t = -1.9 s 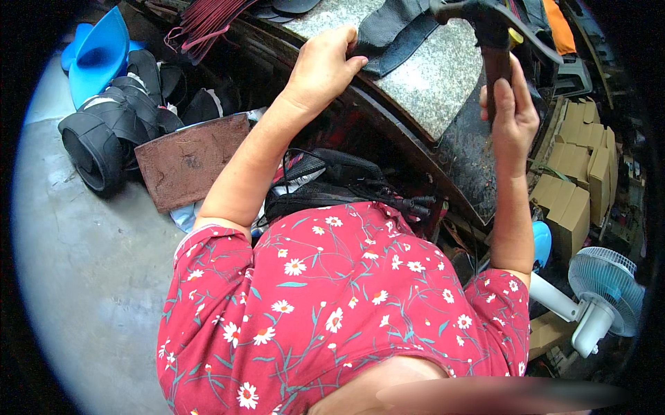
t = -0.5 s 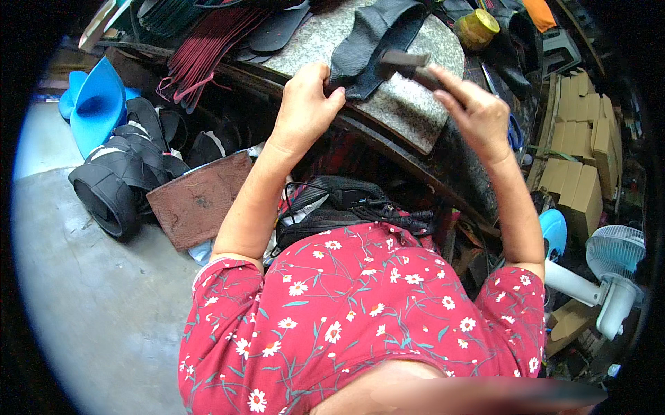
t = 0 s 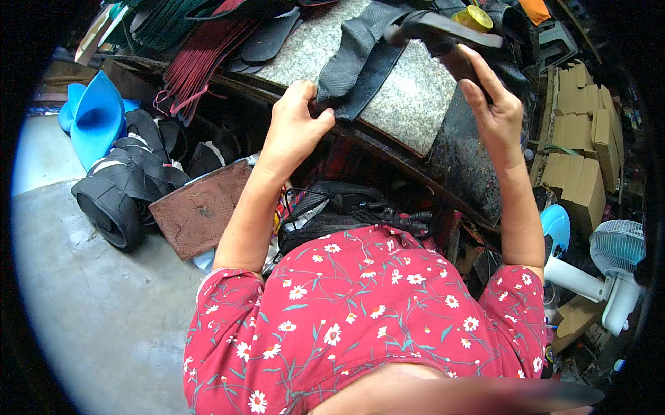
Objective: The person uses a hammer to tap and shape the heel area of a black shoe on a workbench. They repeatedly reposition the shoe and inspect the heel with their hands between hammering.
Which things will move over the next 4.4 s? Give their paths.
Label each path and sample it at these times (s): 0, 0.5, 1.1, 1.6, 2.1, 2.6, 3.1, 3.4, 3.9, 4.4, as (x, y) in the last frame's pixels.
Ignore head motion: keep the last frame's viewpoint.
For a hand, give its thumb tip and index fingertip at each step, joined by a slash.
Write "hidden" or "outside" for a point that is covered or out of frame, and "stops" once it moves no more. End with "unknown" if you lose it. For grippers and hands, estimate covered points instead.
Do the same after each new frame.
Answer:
claw hammer with wooden handle: (449, 50) (422, 70) (423, 67) (431, 52) (460, 46) (431, 72) (442, 74) (429, 83) (426, 81) (449, 102)
black leather shoe upper: (359, 62) (354, 71) (339, 68) (387, 31) (372, 43) (375, 51) (376, 52) (383, 49) (382, 52) (381, 59)
left hand: (330, 110)/(314, 97) (315, 123)/(300, 108) (287, 85)/(294, 72) (395, 50)/outside (376, 59)/(330, 12) (388, 53)/(342, 19) (378, 42)/(334, 22) (380, 44)/(340, 23) (376, 42)/(339, 22) (385, 20)/(387, 29)
right hand: (460, 81)/(463, 52) (438, 88)/(436, 61) (439, 92)/(436, 69) (446, 76)/(446, 60) (458, 87)/(463, 58) (442, 93)/(443, 67) (455, 91)/(455, 70) (441, 104)/(442, 80) (442, 106)/(442, 77) (469, 118)/(467, 96)

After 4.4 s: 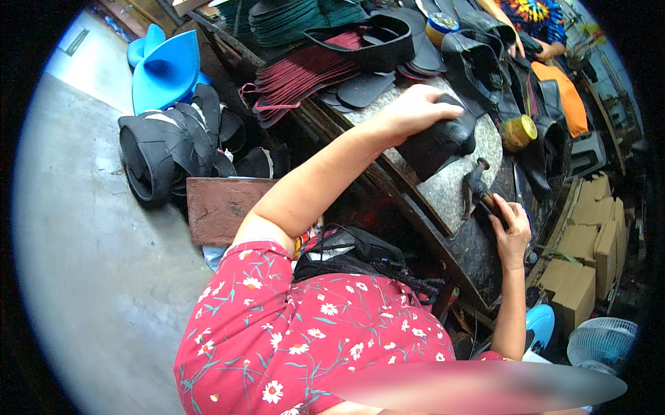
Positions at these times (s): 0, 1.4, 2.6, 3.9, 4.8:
claw hammer with wooden handle: (482, 194) (478, 195) (478, 195) (478, 195) (485, 158)
black leather shoe upper: (439, 140) (373, 46) (380, 68) stops
black leather shoe upper: hidden hidden (575, 169) (420, 126) (421, 132)
left hand: (460, 113)/(458, 120) (360, 49)/(353, 40) (445, 152)/(446, 133) (438, 163)/(438, 143) (463, 228)/(476, 191)
right hand: (494, 212)/(498, 192) (371, 5)/outside (606, 168)/(601, 161) (492, 171)/(494, 153) (485, 175)/(491, 150)

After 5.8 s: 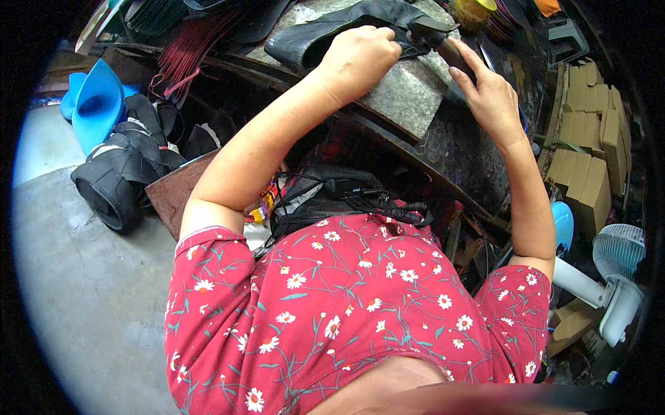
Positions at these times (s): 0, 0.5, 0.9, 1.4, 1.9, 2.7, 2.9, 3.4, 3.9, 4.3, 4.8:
claw hammer with wooden handle: (443, 47) (440, 46) (439, 47) (443, 48) (443, 48) (452, 61) (464, 52) (481, 47) (453, 63) (454, 62) (462, 57)
black leather shoe upper: (338, 33) (347, 41) (339, 34) (344, 28) (347, 36) (355, 33) (363, 45) (365, 43) (356, 33) (352, 33) (362, 51)
left hand: (384, 59)/(382, 55) (431, 152)/(417, 126) (392, 56)/(387, 54) (372, 69)/(362, 49) (384, 76)/(397, 65) (361, 68)/(366, 60) (369, 88)/(376, 84) (368, 80)/(376, 74) (388, 63)/(395, 60) (410, 74)/(411, 61) (370, 98)/(376, 94)
right hand: (452, 68)/(451, 39) (447, 67)/(448, 38) (447, 67)/(448, 39) (449, 65)/(451, 41) (453, 65)/(454, 41) (456, 86)/(460, 59) (472, 73)/(473, 47) (489, 73)/(494, 46) (457, 83)/(460, 55) (458, 82)/(461, 55) (468, 77)/(473, 48)

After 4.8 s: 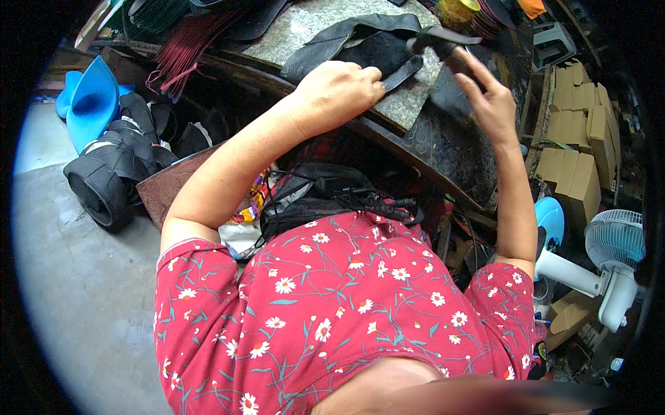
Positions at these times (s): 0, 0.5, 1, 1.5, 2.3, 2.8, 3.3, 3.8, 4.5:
claw hammer with wooden handle: (451, 57) (482, 54) (425, 80) (470, 51) (450, 56) (462, 51) (441, 54) (437, 66) (430, 62)
black leather shoe upper: (355, 50) (360, 50) (358, 47) (362, 49) (355, 43) (359, 41) (365, 29) (359, 43) (359, 36)
left hand: (362, 95)/(368, 92) (364, 90)/(366, 87) (365, 92)/(366, 91) (366, 93)/(366, 90) (367, 88)/(373, 83) (372, 90)/(375, 85) (378, 58)/(368, 54) (368, 90)/(371, 84) (375, 72)/(375, 69)
right hand: (457, 75)/(462, 47) (469, 79)/(476, 50) (430, 100)/(431, 72) (469, 75)/(472, 49) (457, 71)/(457, 51) (452, 76)/(457, 52) (444, 73)/(448, 48) (440, 78)/(443, 53) (440, 78)/(444, 52)

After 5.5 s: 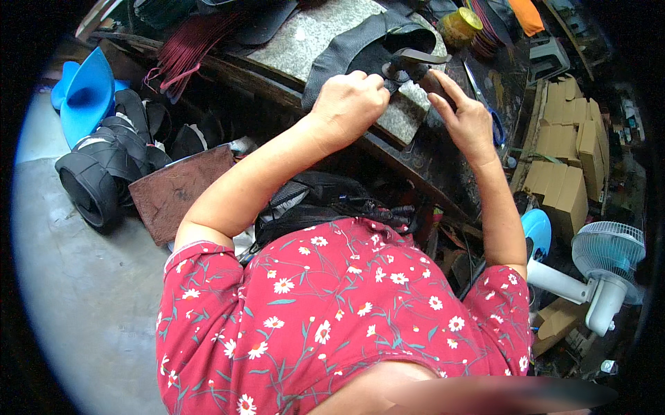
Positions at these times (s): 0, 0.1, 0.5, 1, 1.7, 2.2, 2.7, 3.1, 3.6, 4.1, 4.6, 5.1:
claw hammer with wooden handle: (423, 76) (431, 64) (426, 58) (435, 31) (448, 32) (418, 62) (458, 47) (425, 69) (426, 73) (448, 67) (419, 68) (427, 47)
black leather shoe upper: (364, 54) (364, 47) (360, 38) (361, 24) (368, 33) (369, 29) (367, 43) (366, 41) (369, 55) (377, 55) (373, 48) (372, 47)
left hand: (372, 101)/(373, 99) (375, 95)/(374, 93) (384, 88)/(380, 86) (384, 68)/(382, 66) (365, 86)/(372, 80) (369, 79)/(364, 71) (363, 97)/(375, 88) (365, 97)/(372, 90) (385, 54)/(392, 45) (386, 41)/(390, 36) (363, 15)/(365, 13) (359, 15)/(361, 13)
right hand: (428, 92)/(430, 65) (441, 83)/(444, 56) (435, 74)/(439, 52) (435, 55)/(441, 31) (436, 60)/(442, 35) (422, 79)/(426, 56) (444, 72)/(451, 46) (422, 93)/(426, 67) (436, 94)/(439, 68) (431, 102)/(433, 74) (425, 85)/(428, 62) (433, 67)/(436, 46)

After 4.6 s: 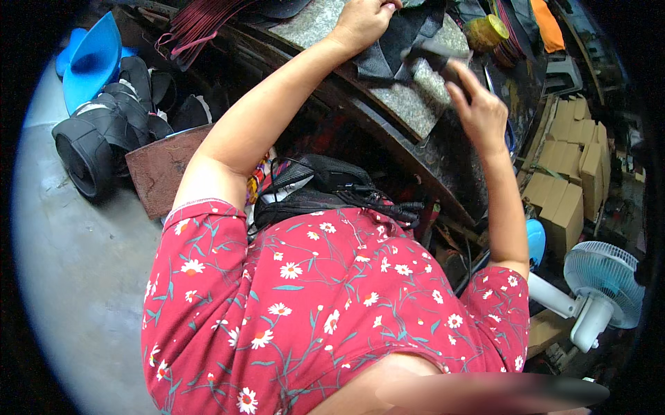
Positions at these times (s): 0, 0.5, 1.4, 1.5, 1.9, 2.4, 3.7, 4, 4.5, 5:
claw hammer with wooden handle: (444, 66) (455, 47) (467, 28) (461, 33) (468, 41) (510, 91) (475, 126) stops
black leather shoe upper: (397, 39) (397, 39) (402, 36) (405, 36) (383, 49) (357, 50) (359, 50) (370, 49) (361, 43) (390, 47)
blue-handled scissors: (504, 127) (504, 127) (504, 127) (504, 127) (504, 127) (504, 127) (514, 130) (504, 131) (496, 116) (481, 76)
left hand: (392, 6)/(395, 4) (388, 6)/(390, 4) (396, 13)/(394, 8) (411, 24)/(405, 14) (372, 93)/(372, 90) (412, 92)/(407, 70) (426, 79)/(428, 74) (423, 51)/(420, 44) (411, 71)/(406, 60) (410, 40)/(419, 37)
right hand: (446, 84)/(451, 62) (456, 68)/(461, 47) (462, 51)/(468, 32) (459, 50)/(465, 36) (467, 66)/(473, 44) (503, 108)/(510, 90) (513, 160)/(506, 146) (491, 149)/(506, 131) (482, 148)/(503, 128) (470, 120)/(494, 95)

